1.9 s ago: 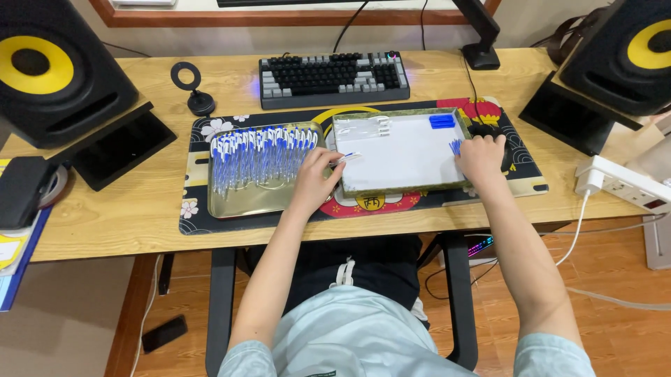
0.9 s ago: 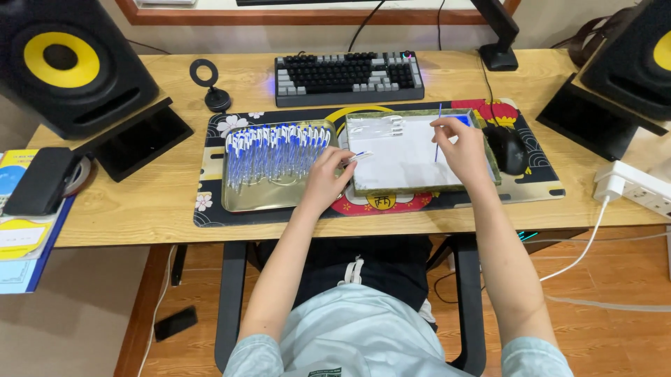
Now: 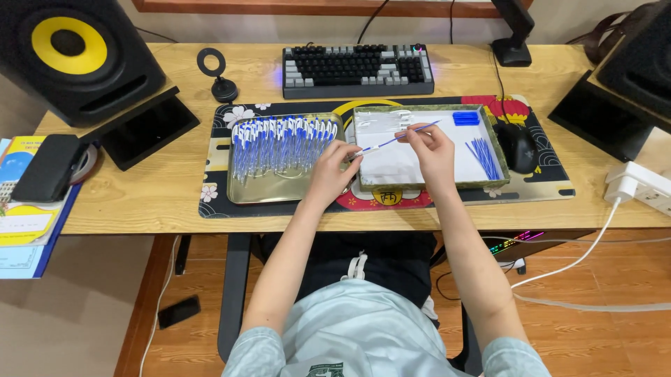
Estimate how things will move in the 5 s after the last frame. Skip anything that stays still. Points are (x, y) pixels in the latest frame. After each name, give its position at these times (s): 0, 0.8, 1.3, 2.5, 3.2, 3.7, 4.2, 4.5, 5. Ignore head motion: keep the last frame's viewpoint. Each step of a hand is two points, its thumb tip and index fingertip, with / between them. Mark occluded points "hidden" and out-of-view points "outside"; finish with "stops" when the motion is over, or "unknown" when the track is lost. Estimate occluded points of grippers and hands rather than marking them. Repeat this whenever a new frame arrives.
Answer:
short blue pen plunger: hidden hidden hidden hidden (434, 137) (423, 127) (400, 137) (393, 141) (384, 142)
right hand: (409, 133)/(408, 128) (409, 133)/(402, 135) (391, 141)/(384, 147) (459, 130)/(461, 128) (434, 140)/(432, 137) (417, 133)/(413, 124) (398, 145)/(394, 123) (390, 144)/(386, 138) (394, 136)/(381, 134)

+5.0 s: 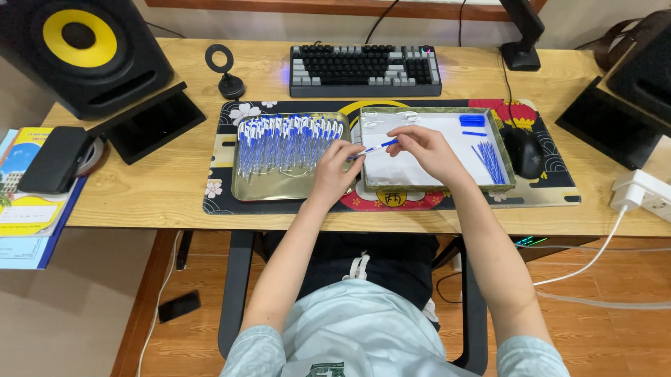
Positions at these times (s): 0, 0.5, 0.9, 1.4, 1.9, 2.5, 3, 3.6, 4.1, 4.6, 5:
clear pen barrel with white clip: (362, 153) (362, 153) (363, 151) (363, 150) (349, 145) (344, 154) (343, 153) (342, 150) (345, 150) (343, 160) (354, 150)
black computer mouse: (524, 153) (524, 153) (524, 153) (524, 153) (527, 150) (541, 164) (544, 167) (537, 160) (530, 146) (540, 154) (543, 157)
left hand: (362, 157)/(364, 150) (362, 157)/(365, 151) (361, 156)/(362, 150) (364, 155)/(363, 146) (352, 149)/(344, 127) (348, 155)/(335, 122) (345, 150)/(339, 125) (345, 148)/(331, 121) (350, 150)/(341, 125) (343, 153)/(335, 138) (394, 244)/(392, 199)
right hand: (401, 137)/(388, 134) (385, 144)/(381, 137) (376, 159)/(376, 132) (438, 135)/(437, 121) (528, 150)/(544, 131) (531, 168)/(544, 153) (533, 171)/(549, 158) (527, 163)/(543, 146) (521, 151)/(530, 134) (528, 161)/(546, 144) (530, 164)/(552, 147)

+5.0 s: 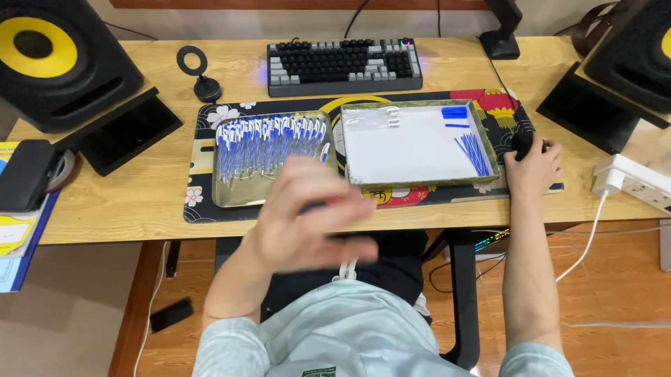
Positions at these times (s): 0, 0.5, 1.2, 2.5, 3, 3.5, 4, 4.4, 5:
black computer mouse: (525, 148) (524, 148) (525, 149) (515, 148) (516, 150) (514, 147) (509, 147) (513, 148) (515, 158)
clear pen barrel with white clip: hidden hidden hidden hidden hidden hidden (349, 102) (316, 119) (328, 127)
left hand: (371, 254)/(366, 207) (273, 342)/(292, 376) (311, 355)/(319, 359) (318, 148)/(319, 140) (333, 128)/(330, 116) (362, 132)/(367, 130) (347, 121)/(351, 98) (314, 127)/(319, 115) (328, 138)/(328, 128)
right hand: (513, 155)/(533, 137) (513, 155)/(535, 138) (515, 150)/(537, 138) (507, 153)/(522, 135) (507, 153)/(524, 135) (508, 152)/(526, 133) (502, 153)/(521, 132) (507, 150)/(524, 136) (375, 163)/(371, 155)

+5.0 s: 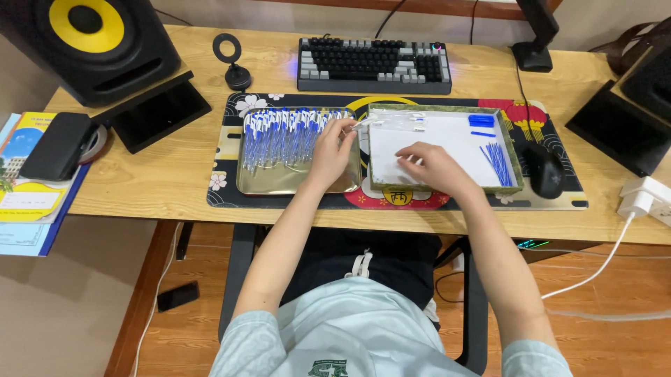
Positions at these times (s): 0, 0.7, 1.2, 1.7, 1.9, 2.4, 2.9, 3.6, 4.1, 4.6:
clear pen barrel with white clip: (358, 124) (364, 128) (364, 127) (364, 128) (364, 128) (363, 129) (368, 136) (366, 142) (365, 142) (370, 137)
left hand: (356, 134)/(358, 125) (362, 138)/(365, 129) (361, 138)/(364, 128) (360, 139)/(364, 129) (360, 139)/(364, 129) (360, 139)/(363, 129) (366, 144)/(368, 135) stops
right hand: (401, 163)/(398, 155) (374, 171)/(374, 165) (375, 175)/(375, 165) (376, 167)/(374, 164) (376, 169)/(373, 163) (379, 171)/(377, 166) (388, 158)/(387, 152) (393, 133)/(394, 130) (388, 135)/(391, 136) (428, 135)/(429, 134)

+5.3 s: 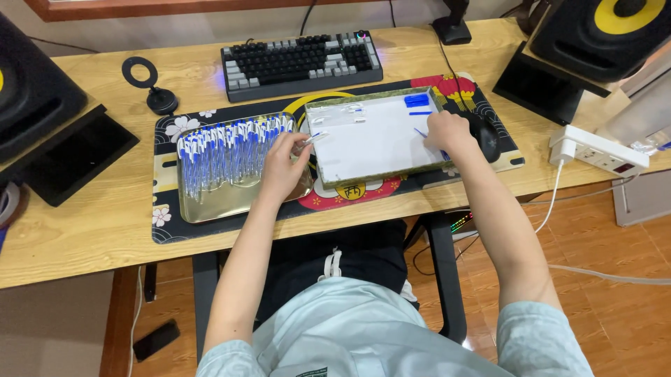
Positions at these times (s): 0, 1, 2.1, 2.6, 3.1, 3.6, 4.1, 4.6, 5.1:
black computer mouse: (483, 137) (483, 137) (483, 137) (466, 129) (461, 123) (461, 124) (459, 126) (467, 139) (467, 139)
thin blue ink refill: (425, 136) (354, 108) (320, 131) hidden hidden hidden hidden hidden hidden
right hand: (429, 140)/(433, 133) (358, 103)/(360, 94) (382, 119)/(378, 113) (463, 133)/(478, 113) (452, 138)/(454, 110) (456, 129)/(463, 112) (455, 131)/(463, 112) (481, 108)/(495, 96) (337, 171)/(333, 160)

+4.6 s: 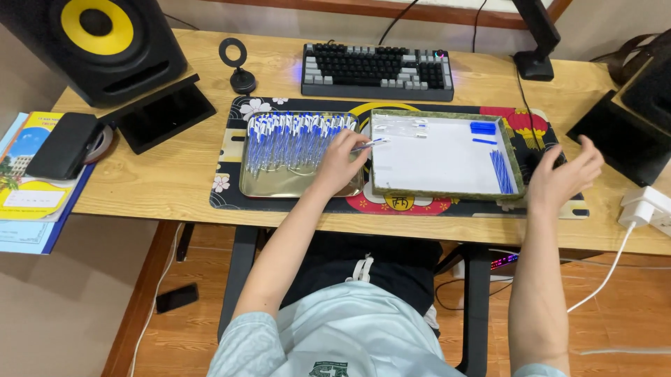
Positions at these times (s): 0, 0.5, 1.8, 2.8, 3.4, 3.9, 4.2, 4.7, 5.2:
short blue pen plunger: (484, 141) (484, 141) (484, 141) hidden (411, 135) (399, 131) (398, 131) (395, 135) (384, 144)
right hand: (557, 149)/(576, 140) (394, 180)/(392, 168) (386, 179)/(386, 175) (464, 142)/(463, 144) (423, 130)/(424, 123) (411, 127)/(413, 122) (409, 128)/(412, 124) (403, 135)/(407, 130) (389, 144)/(390, 140)

